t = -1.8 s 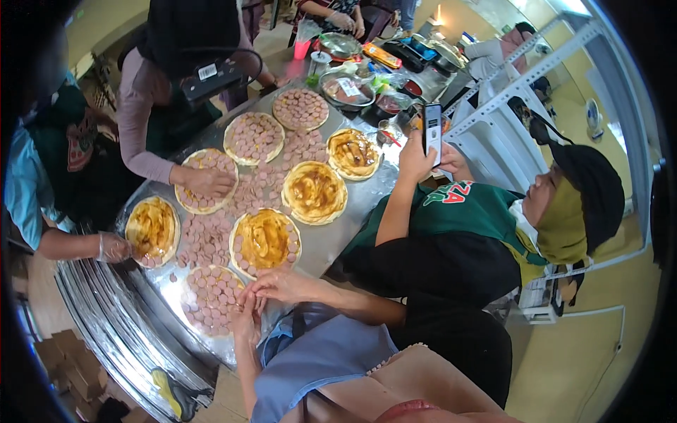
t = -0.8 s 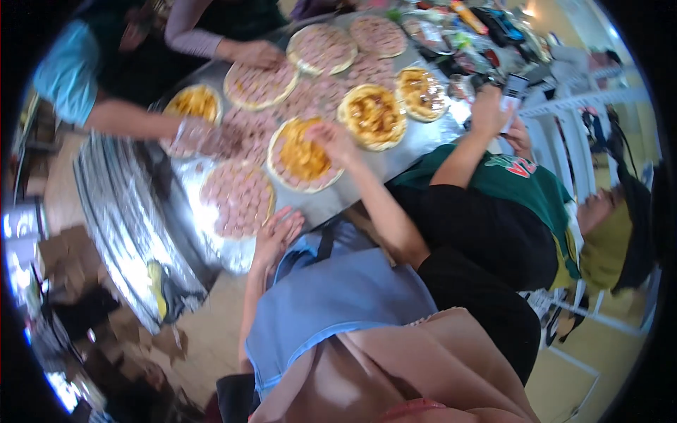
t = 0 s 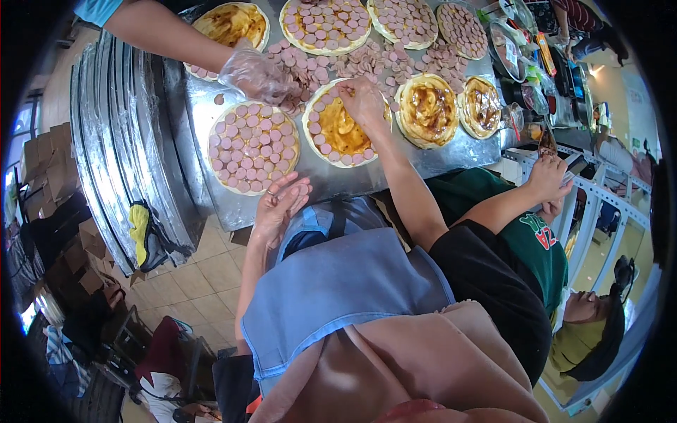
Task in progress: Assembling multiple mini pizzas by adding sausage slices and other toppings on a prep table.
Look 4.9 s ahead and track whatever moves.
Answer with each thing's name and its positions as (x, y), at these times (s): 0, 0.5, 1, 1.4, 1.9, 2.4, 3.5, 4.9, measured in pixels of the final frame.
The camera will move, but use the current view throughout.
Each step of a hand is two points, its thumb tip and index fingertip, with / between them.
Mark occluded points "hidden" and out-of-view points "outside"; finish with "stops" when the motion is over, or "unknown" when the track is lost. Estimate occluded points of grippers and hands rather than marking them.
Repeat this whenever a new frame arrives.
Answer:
handful of sausage slices: (288, 199) (301, 181) (316, 161) (316, 168) (311, 170) (313, 169) (318, 172) (318, 172)
left hand: (297, 189)/(296, 176) (300, 174)/(302, 157) (317, 157)/(311, 134) (317, 158)/(317, 142) (311, 163)/(309, 148) (313, 160)/(314, 147) (319, 163)/(318, 149) (317, 161)/(320, 146)
right hand: (341, 92)/(341, 85) (340, 99)/(335, 94) (329, 158)/(324, 148) (353, 91)/(353, 88) (347, 85)/(346, 78) (372, 86)/(366, 82) (371, 80)/(363, 75) (374, 92)/(360, 86)

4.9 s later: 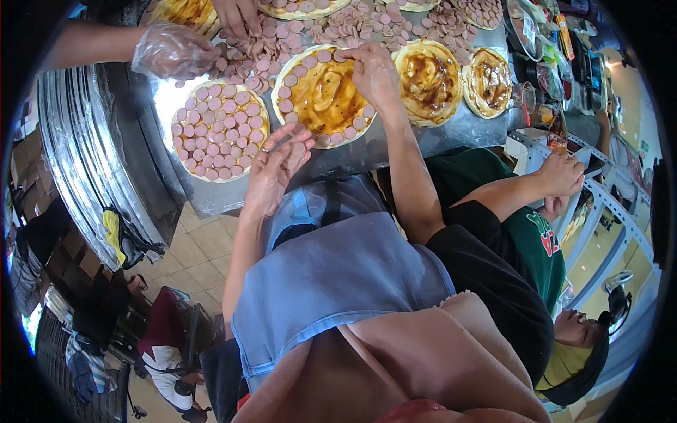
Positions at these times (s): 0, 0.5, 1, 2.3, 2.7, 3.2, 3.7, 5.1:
handful of sausage slices: (291, 157) (298, 139) (303, 136) (311, 130) (314, 129) (307, 137) (316, 136) (318, 144)
round pink sausage slice: hidden hidden (317, 130) (356, 60) stops
round pink sausage slice: hidden hidden hidden hidden (325, 122) (363, 69) stops
left hand: (288, 145)/(294, 126) (294, 141)/(291, 110) (301, 137)/(300, 110) (305, 130)/(303, 105) (313, 127)/(303, 98) (313, 128)/(308, 107) (306, 117)/(313, 99) (326, 143)/(327, 111)
right hand: (360, 60)/(344, 53) (312, 134)/(305, 120) (317, 139)/(320, 127) (366, 66)/(364, 58) (327, 121)/(325, 115) (368, 69)/(370, 63) (340, 114)/(333, 107) (375, 88)/(375, 83)

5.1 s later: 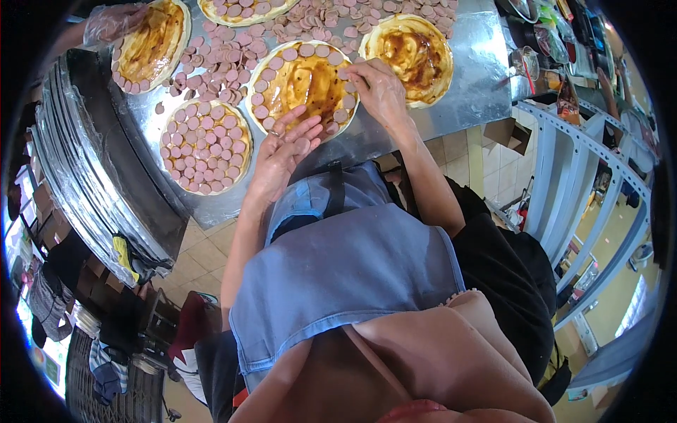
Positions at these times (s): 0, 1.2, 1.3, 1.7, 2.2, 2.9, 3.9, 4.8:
round pink sausage slice: hidden hidden hidden (308, 118) (289, 71) stops
round pink sausage slice: hidden hidden hidden hidden hidden (354, 56) (307, 65) (304, 64)
left hand: (304, 144)/(303, 110) (289, 132)/(289, 98) (290, 130)/(288, 97) (284, 141)/(287, 110) (266, 159)/(271, 132) (265, 155)/(270, 128) unknown
right hand: (353, 76)/(352, 71) (316, 126)/(309, 116) (310, 143)/(304, 129) (311, 120)/(312, 116) (293, 69)/(292, 64) (364, 65)/(359, 54) (307, 64)/(309, 58) (365, 29)/(368, 21)

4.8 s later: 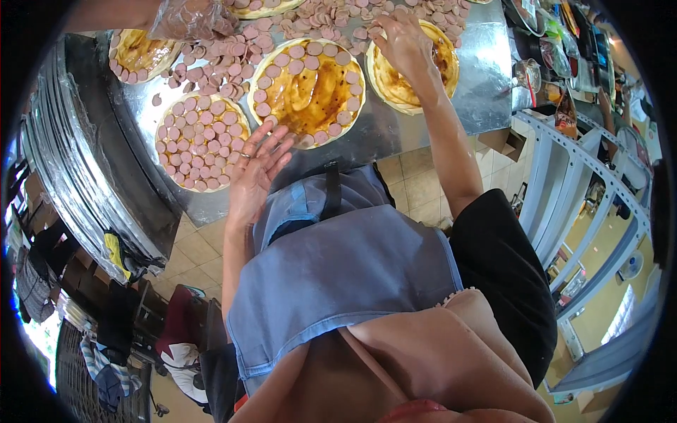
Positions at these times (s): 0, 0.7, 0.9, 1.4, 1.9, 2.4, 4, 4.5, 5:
round pink sausage slice: hidden (371, 26) (349, 58) (312, 128) (308, 134) (326, 69) (328, 63) stops
round pink sausage slice: hidden hidden hidden hidden hidden (300, 137) (288, 138) stops
left hand: (265, 154)/(269, 125) (270, 141)/(276, 116) (282, 122)/(292, 104) (298, 118)/(317, 115) (299, 138)/(311, 132) (293, 133)/(303, 127) (279, 136)/(289, 127) stops
right hand: (374, 31)/(378, 22) (369, 31)/(374, 27) (350, 61)/(350, 58) (320, 129)/(320, 120) (318, 142)/(317, 134) (333, 69)/(336, 64) (355, 71)/(356, 68) (359, 74)/(358, 68) (362, 80)/(360, 73)

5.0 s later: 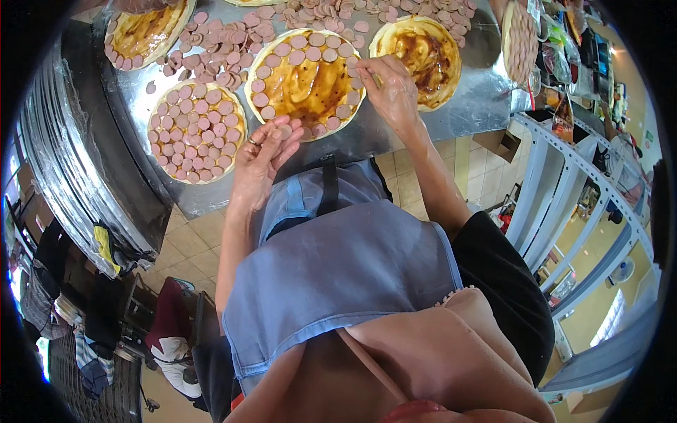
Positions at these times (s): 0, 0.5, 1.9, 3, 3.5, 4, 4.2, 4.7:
round pink sausage slice: (282, 131) (277, 131) (339, 71) (337, 65) stops
round pink sausage slice: hidden hidden hidden (362, 28) (348, 83) (343, 81) (343, 80) (340, 76)
right hand: (364, 73)/(362, 66) (366, 78)/(362, 69) (346, 77)/(346, 69) (369, 25)/(372, 22) (355, 81)/(352, 77) (355, 82)/(353, 75) (358, 88)/(349, 79) (368, 52)/(361, 44)

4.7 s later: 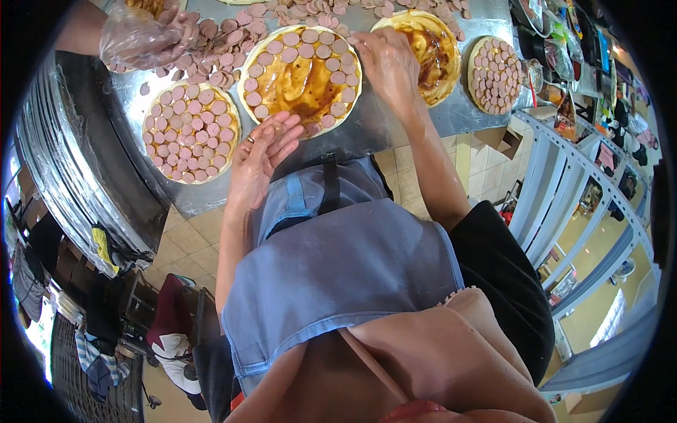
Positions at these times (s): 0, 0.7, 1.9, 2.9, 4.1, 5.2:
right hand: (365, 48)/(358, 40) (347, 36)/(353, 30) (328, 48)/(315, 40) (359, 16)/(362, 8) (375, 0)/outside (353, 10)/outside

